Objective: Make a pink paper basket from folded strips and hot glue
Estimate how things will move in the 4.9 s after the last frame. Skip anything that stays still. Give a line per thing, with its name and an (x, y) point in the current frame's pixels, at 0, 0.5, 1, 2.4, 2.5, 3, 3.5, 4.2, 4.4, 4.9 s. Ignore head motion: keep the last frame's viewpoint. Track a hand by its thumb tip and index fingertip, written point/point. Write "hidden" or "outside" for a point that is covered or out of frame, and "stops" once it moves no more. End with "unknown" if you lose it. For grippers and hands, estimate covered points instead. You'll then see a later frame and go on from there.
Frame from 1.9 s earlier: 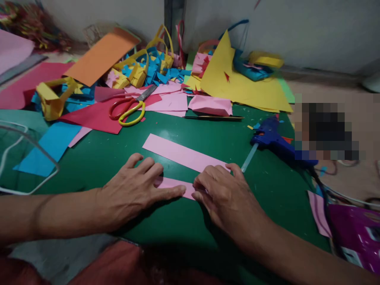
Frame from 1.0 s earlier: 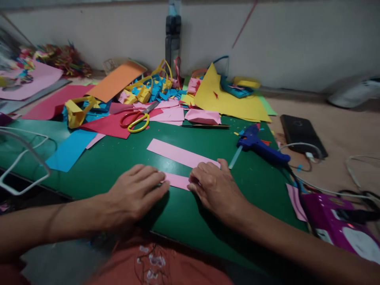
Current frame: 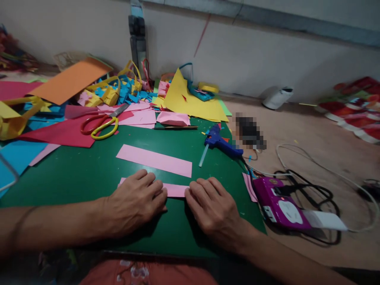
pink paper strip: (163, 189) (167, 188) (167, 186) (167, 186) (167, 186) (166, 186) (164, 185) (168, 187) (172, 189) (167, 189)
left hand: (164, 202)/(163, 194) (159, 184)/(154, 193) (159, 178)/(149, 188) (157, 178)/(149, 186) (157, 179)/(148, 186) (151, 179)/(148, 184) (150, 179)/(149, 184) (160, 179)/(153, 185) (164, 182)/(157, 188) (152, 186)/(152, 191)
right hand: (192, 197)/(185, 192) (195, 188)/(195, 199) (201, 183)/(202, 195) (207, 185)/(207, 196) (207, 185)/(206, 197) (207, 183)/(206, 195) (185, 193)/(170, 179) (240, 194)/(219, 183) (189, 190)/(185, 188) (171, 187)/(173, 194)

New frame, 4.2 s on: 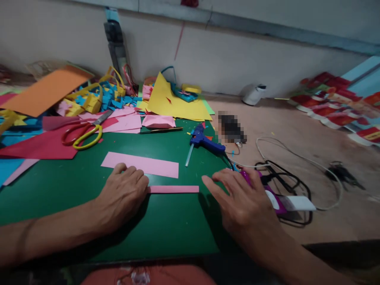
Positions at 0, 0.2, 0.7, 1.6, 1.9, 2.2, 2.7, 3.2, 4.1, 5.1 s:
pink paper strip: (154, 189) (158, 190) (155, 192) (157, 190) (157, 189) (158, 189) (164, 190) (163, 189) (167, 191) (162, 132)
left hand: (146, 183)/(140, 190) (149, 185)/(144, 192) (138, 190)/(139, 196) (121, 185)/(118, 193) (123, 183)/(118, 192) (122, 183)/(118, 191) (135, 191)/(157, 186) (110, 197)/(133, 186) (137, 242)/(140, 190) (120, 154)/(115, 154)
right hand: (219, 188)/(201, 179) (174, 190)/(170, 188) (158, 189)/(160, 196) (159, 182)/(162, 190) (158, 179)/(162, 189) (159, 181)/(161, 186) (169, 183)/(163, 180) (170, 182)/(164, 180) (208, 198)/(196, 189) (197, 132)/(193, 136)

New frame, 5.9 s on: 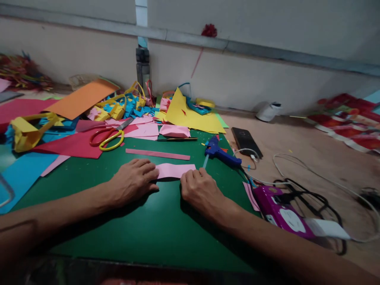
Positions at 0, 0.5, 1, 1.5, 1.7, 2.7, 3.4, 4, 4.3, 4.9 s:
pink paper strip: (166, 170) (164, 191) (164, 195) stops
left hand: (158, 185)/(156, 175) (157, 199)/(156, 201) (153, 197)/(152, 203) (155, 191)/(148, 199) (154, 189)/(147, 199) (154, 189)/(148, 198) (153, 187)/(146, 195) (152, 189)/(146, 196) (153, 187)/(146, 196) (149, 187)/(145, 193)
right hand: (191, 179)/(189, 181) (186, 203)/(187, 196) (194, 199)/(194, 208) (198, 195)/(198, 208) (199, 195)/(199, 208) (201, 199)/(202, 212) (199, 197)/(201, 210) stops

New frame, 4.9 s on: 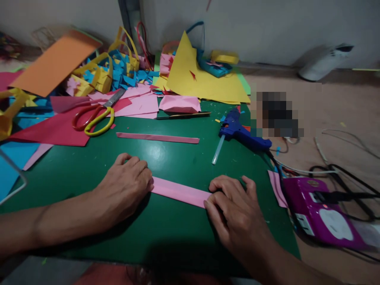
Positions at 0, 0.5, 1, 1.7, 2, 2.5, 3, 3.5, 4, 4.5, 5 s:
pink paper strip: (165, 188) (165, 188) (164, 188) (164, 189) (163, 188) (163, 189) (171, 192) (172, 194) (174, 193) stops
left hand: (148, 179)/(145, 185) (147, 179)/(143, 185) (150, 179)/(145, 186) (151, 182)/(144, 188) (144, 180)/(150, 183) (143, 183)/(155, 184) (154, 186)/(153, 188) (159, 192)/(159, 195) (138, 185)/(132, 193) (134, 181)/(130, 188) (133, 181)/(129, 189)
right hand: (211, 194)/(209, 206) (210, 194)/(209, 206) (211, 194)/(211, 208) (211, 196)/(208, 206) (204, 200)/(182, 184) (201, 216)/(188, 198) (267, 219)/(234, 200) (173, 195)/(179, 200) (176, 187)/(180, 196) stops

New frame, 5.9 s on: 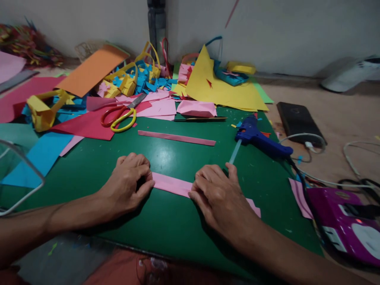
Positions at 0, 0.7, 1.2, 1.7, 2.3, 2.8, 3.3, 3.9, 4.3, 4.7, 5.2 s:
pink paper strip: (191, 190) (191, 190) (190, 190) (190, 192) (198, 197) (197, 192) (197, 193) (194, 192) (193, 191) (196, 191) (202, 192)
right hand: (192, 187)/(194, 194) (192, 189)/(195, 192) (192, 190)/(194, 191) (192, 190)/(196, 192) (242, 214)/(229, 201) (246, 209)/(233, 210) (242, 202)/(239, 212) (248, 198)/(248, 211) (245, 197)/(247, 211) (247, 198)/(248, 211) (244, 201)/(223, 184)

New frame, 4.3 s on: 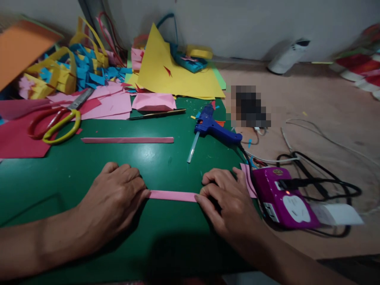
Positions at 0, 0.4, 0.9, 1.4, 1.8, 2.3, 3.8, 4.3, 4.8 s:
pink paper strip: (150, 195) (153, 194) (158, 195) (149, 195) (152, 198) (152, 198) (147, 194) (150, 194) (155, 195)
left hand: (148, 188)/(141, 198) (146, 186)/(139, 196) (140, 193)/(152, 196) (138, 199)/(154, 196) (143, 198)/(156, 197) (141, 199)/(138, 204) (103, 188)/(100, 198) (106, 186)/(115, 180) (126, 199)/(153, 190)
right hand: (200, 190)/(202, 202) (201, 190)/(203, 202) (197, 194)/(179, 181) (200, 209)/(187, 192) (223, 203)/(203, 192) (157, 196)/(162, 202) (161, 184)/(164, 197) (160, 187)/(159, 189) (164, 187)/(157, 187)

